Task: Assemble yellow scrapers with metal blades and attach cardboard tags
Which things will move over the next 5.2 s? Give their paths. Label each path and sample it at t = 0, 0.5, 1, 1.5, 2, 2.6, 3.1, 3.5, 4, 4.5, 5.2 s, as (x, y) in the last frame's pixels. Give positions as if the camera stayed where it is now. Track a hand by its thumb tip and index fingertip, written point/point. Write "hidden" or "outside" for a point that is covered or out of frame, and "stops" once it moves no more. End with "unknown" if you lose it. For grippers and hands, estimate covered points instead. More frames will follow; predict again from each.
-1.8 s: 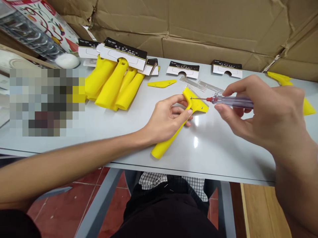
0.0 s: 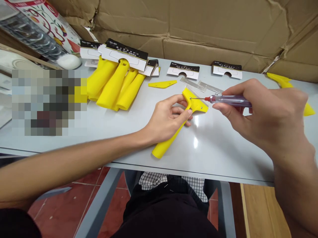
yellow scraper: (180, 126) (179, 125) (178, 112) (181, 109) (184, 111) (183, 118) (183, 118) (183, 117) (183, 117) (177, 100) (164, 78)
clear-handled screwdriver: (224, 100) (221, 109) (233, 103) (229, 107) (229, 108) (230, 112) (230, 112) (230, 112) (230, 112) (230, 112) hidden
black and white cardboard tag: (183, 70) (183, 70) (183, 70) (183, 70) (183, 70) (183, 70) (183, 70) (183, 70) (202, 58) (228, 60) (198, 111)
left hand: (195, 111)/(192, 106) (196, 111)/(192, 106) (188, 98)/(188, 93) (183, 93)/(180, 90) (183, 95)/(184, 91) (186, 100)/(185, 98) (186, 100)/(188, 96) (186, 101)/(186, 98) (187, 101)/(186, 98) (173, 85)/(170, 80) (158, 68)/(149, 62)
right hand: (216, 102)/(223, 99) (218, 110)/(211, 105) (231, 107)/(228, 107) (227, 109)/(225, 104) (223, 110)/(224, 106) (222, 95)/(224, 94) (199, 76)/(202, 70) (189, 79)/(193, 72) (210, 67)/(214, 60) (240, 75)/(241, 66) (212, 114)/(214, 103)

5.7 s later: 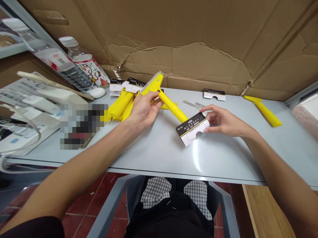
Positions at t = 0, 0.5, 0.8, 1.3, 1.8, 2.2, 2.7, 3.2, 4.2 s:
yellow scraper: (166, 101) (172, 106) (173, 105) (175, 106) (187, 116) (192, 133) (195, 133) (194, 130) (189, 136)
black and white cardboard tag: (193, 128) (195, 126) (194, 123) (190, 125) (191, 116) (188, 121) (188, 117) (185, 111) (189, 114)
left hand: (159, 93)/(154, 89) (166, 98)/(160, 88) (169, 100)/(164, 91) (173, 101)/(162, 88) (175, 103)/(172, 95) (187, 115)/(185, 109) (187, 116)/(186, 115) (182, 111)/(178, 101) (180, 114)/(178, 106)
right hand: (203, 132)/(198, 114) (203, 128)/(201, 126) (201, 120)/(201, 122) (196, 127)/(201, 126) (196, 118)/(198, 120) (195, 121)/(203, 123) (195, 119)/(201, 111) (190, 132)/(194, 108) (197, 118)/(201, 114)

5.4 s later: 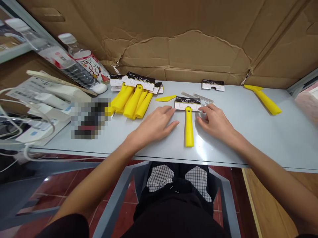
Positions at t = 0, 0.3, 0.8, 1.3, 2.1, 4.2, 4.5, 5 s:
yellow scraper: (189, 122) (189, 122) (189, 122) (189, 122) (191, 130) (132, 94) stops
black and white cardboard tag: (188, 104) (188, 104) (188, 104) (188, 104) (189, 102) (139, 77) stops
yellow scraper: (264, 99) (264, 99) (264, 99) (264, 99) (264, 99) hidden (209, 84) (188, 109)
left hand: (178, 121)/(177, 110) (182, 128)/(181, 117) (182, 129)/(186, 116) unknown
right hand: (199, 116)/(197, 111) (200, 128)/(199, 118) (199, 127)/(201, 115) stops

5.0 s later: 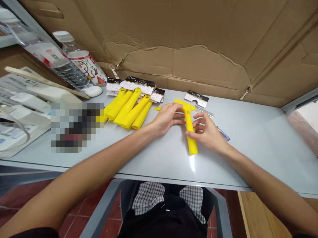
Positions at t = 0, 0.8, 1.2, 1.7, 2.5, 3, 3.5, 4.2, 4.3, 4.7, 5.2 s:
clear-handled screwdriver: (222, 133) (222, 133) (222, 133) (222, 133) (215, 137) (202, 140) stops
yellow scraper: (189, 124) (191, 136) (191, 138) (193, 144) (193, 142) stops
left hand: (186, 106)/(186, 108) (197, 122)/(196, 121) (199, 124)/(196, 120) (203, 132)/(200, 128) (200, 129)/(197, 124) stops
right hand: (185, 134)/(193, 119) (196, 122)/(199, 117) (212, 110)/(211, 116) (218, 114)/(210, 113) (205, 133)/(209, 133) (207, 122)/(210, 125) (212, 113)/(211, 112) (216, 115)/(214, 115) (216, 115)/(214, 115) (216, 114)/(217, 116) (209, 120)/(210, 120)

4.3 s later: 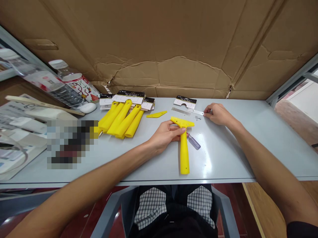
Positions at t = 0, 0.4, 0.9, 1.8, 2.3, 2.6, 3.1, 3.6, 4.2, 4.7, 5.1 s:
clear-handled screwdriver: (191, 139) (191, 139) (191, 139) (191, 139) (191, 139) (191, 139) (191, 139) (191, 139) (191, 139) (191, 139) (208, 124)
yellow scraper: (184, 142) (183, 142) (184, 141) (184, 141) (179, 142) (180, 144) (184, 144) (185, 147) (185, 148) (172, 134) (176, 137)
metal blade: (196, 112) (197, 110) (187, 115) (202, 107) (193, 113) (186, 118) (183, 119) (183, 121) (183, 122) (171, 110) (174, 113)
left hand: (188, 128)/(186, 126) (188, 128)/(186, 126) (188, 127)/(186, 124) (188, 127)/(186, 123) (181, 122)/(182, 124) (183, 123)/(183, 124) (188, 124)/(185, 124) (190, 128)/(186, 128) (187, 122)/(185, 127) (169, 110)/(170, 114) (170, 114)/(173, 117)
right hand: (205, 114)/(205, 115) (205, 113)/(206, 115) (194, 119)/(197, 119) (193, 117)/(195, 116) (188, 116)/(189, 116) (190, 115)/(191, 115) (183, 120)/(190, 121) (181, 124)/(187, 122) (180, 124)/(187, 123) (188, 125)/(190, 127) (204, 124)/(204, 123)

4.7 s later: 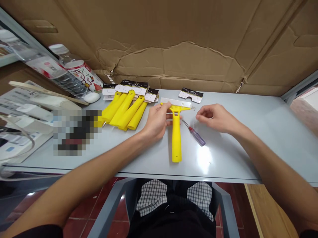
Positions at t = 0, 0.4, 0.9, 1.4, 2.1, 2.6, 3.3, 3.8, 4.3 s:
clear-handled screwdriver: (194, 134) (215, 120) (221, 115) (216, 107) stops
yellow scraper: (176, 129) (180, 132) (183, 138) (184, 139) (189, 137) (189, 138) stops
metal blade: (176, 102) (179, 106) (183, 111) (184, 113) (187, 114) (187, 115) stops
left hand: (174, 103)/(174, 108) (175, 107)/(177, 111) (179, 111)/(182, 117) (181, 113)/(184, 117) (166, 106)/(168, 103) (162, 107)/(167, 103) (159, 110)/(167, 105) unknown
right hand: (193, 120)/(196, 122) (210, 120)/(211, 119) (216, 109)/(220, 109) (193, 116)/(193, 120) (197, 117)/(197, 119) (194, 119)/(197, 121) stops

